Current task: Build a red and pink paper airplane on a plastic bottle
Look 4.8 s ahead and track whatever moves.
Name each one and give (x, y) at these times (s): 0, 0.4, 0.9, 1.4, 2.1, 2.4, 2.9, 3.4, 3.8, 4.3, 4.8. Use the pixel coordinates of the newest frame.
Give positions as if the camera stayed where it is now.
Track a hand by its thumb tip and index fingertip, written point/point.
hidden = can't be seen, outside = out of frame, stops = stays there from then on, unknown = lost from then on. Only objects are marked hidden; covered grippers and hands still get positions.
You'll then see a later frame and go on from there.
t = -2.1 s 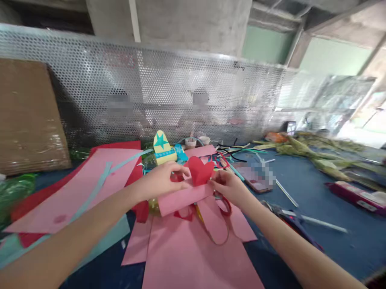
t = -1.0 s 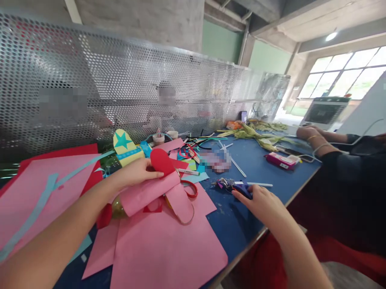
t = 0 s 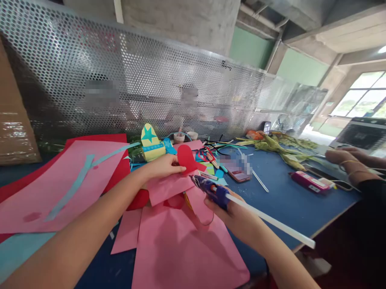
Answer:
blue hot glue gun: (216, 193) (210, 188) (211, 191) (210, 191) (212, 192) (215, 191) (223, 187) (227, 186) (259, 189) (264, 196) (264, 203)
right hand: (206, 199)/(203, 193) (202, 195)/(200, 192) (202, 198)/(201, 194) (203, 198)/(200, 192) (204, 197)/(202, 192) (207, 196)/(204, 190) (214, 191)/(213, 196) (217, 190)/(220, 202) (248, 189)/(249, 201) (254, 198)/(269, 213) (215, 173)/(218, 179)

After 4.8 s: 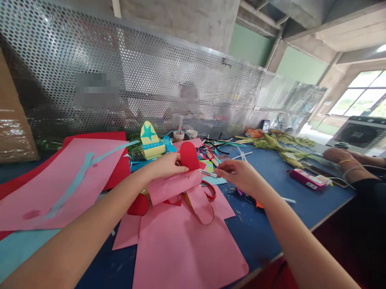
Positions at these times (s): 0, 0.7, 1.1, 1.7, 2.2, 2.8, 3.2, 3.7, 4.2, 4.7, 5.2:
left hand: (189, 171)/(191, 168) (190, 173)/(193, 170) (189, 174)/(193, 170) (188, 174)/(192, 171) (188, 173)/(191, 171) (185, 175)/(191, 170) (186, 174)/(191, 169) (184, 176)/(177, 164) (181, 180)/(186, 165) (183, 179)/(186, 175) (184, 176)/(185, 174)
right hand: (215, 170)/(218, 176) (199, 169)/(201, 173) (200, 169)/(201, 174) (200, 171)/(201, 173) (195, 170)/(198, 165) (191, 173)/(195, 167) (194, 170)/(195, 166) (194, 171)/(196, 166) (196, 175)/(197, 173) (197, 176)/(196, 173) (195, 173)/(194, 171)

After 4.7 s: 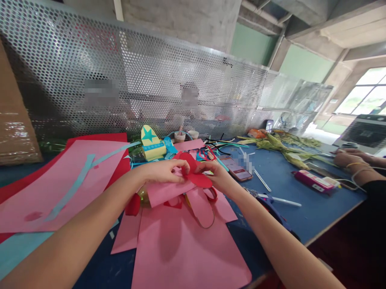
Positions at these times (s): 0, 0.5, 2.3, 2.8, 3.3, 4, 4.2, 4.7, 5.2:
blue hot glue gun: (268, 204) (268, 204) (266, 200) (213, 191) stops
left hand: (183, 181)/(187, 177) (185, 178)/(185, 176) (189, 175)/(191, 173) stops
right hand: (198, 178)/(196, 175) (195, 175)/(195, 173) (248, 202)/(245, 210) (204, 197)/(197, 187) stops

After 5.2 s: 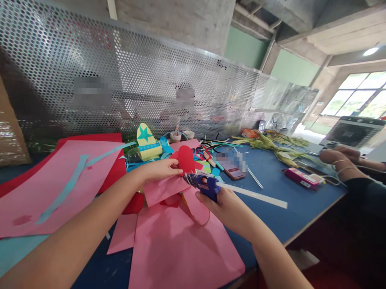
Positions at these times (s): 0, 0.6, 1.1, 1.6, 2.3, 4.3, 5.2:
blue hot glue gun: (206, 186) (209, 187) (208, 187) (207, 189) (208, 192) hidden (262, 200)
left hand: (186, 173)/(184, 174) (185, 173)/(179, 175) (185, 174)/(180, 176) (185, 174)/(179, 176) (185, 174)/(177, 176) (182, 181)/(190, 172) (182, 180)/(189, 173)

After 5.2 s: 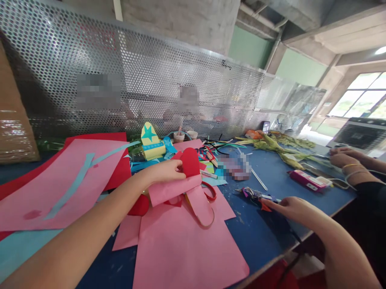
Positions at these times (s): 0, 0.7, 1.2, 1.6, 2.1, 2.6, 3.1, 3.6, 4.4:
pink and red paper bottle airplane: (173, 189) (172, 190) (171, 191) (171, 190) (172, 190) (169, 186) (90, 177) (94, 185) (92, 184)
scissors with red and yellow handles: (204, 190) (204, 190) (204, 190) (204, 190) (204, 190) (204, 190) (204, 190) (188, 187) (202, 175)
left hand: (186, 179)/(192, 173) (187, 177)/(193, 171) (187, 178)/(194, 169) (188, 178)/(193, 169) (186, 178)/(192, 170) (182, 178)/(187, 158) (109, 162)/(116, 149) (98, 147)/(107, 138) (171, 192)/(171, 187)
right hand: (260, 199)/(285, 216) (191, 175)/(195, 163) (189, 176)/(194, 164) (190, 176)/(194, 163) (195, 174)/(196, 166) (205, 158)/(201, 161) (194, 177)/(192, 180) (182, 200)/(184, 185) (196, 179)/(199, 166)

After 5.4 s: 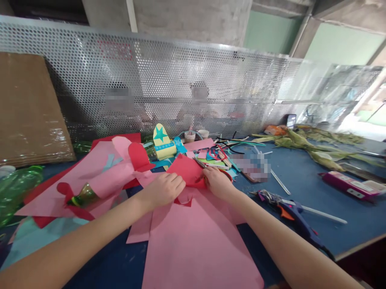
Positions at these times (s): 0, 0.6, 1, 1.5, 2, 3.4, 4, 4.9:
small red paper sheet: (188, 171) (195, 220) (187, 215) (186, 195) (186, 193) (187, 193) (188, 192) (187, 198)
left hand: (177, 184)/(178, 190) (193, 259)/(195, 257) (181, 250)/(185, 251) (182, 221)/(180, 223) (172, 214)/(172, 212) (174, 218)/(186, 216) (171, 219)/(186, 212) (170, 207)/(167, 204)
right hand: (206, 178)/(201, 180) (205, 178)/(200, 181) (200, 188)/(199, 191) (202, 214)/(203, 218) (204, 209)/(206, 214) (209, 207)/(212, 208) (208, 202)/(213, 205) (210, 210)/(214, 209)

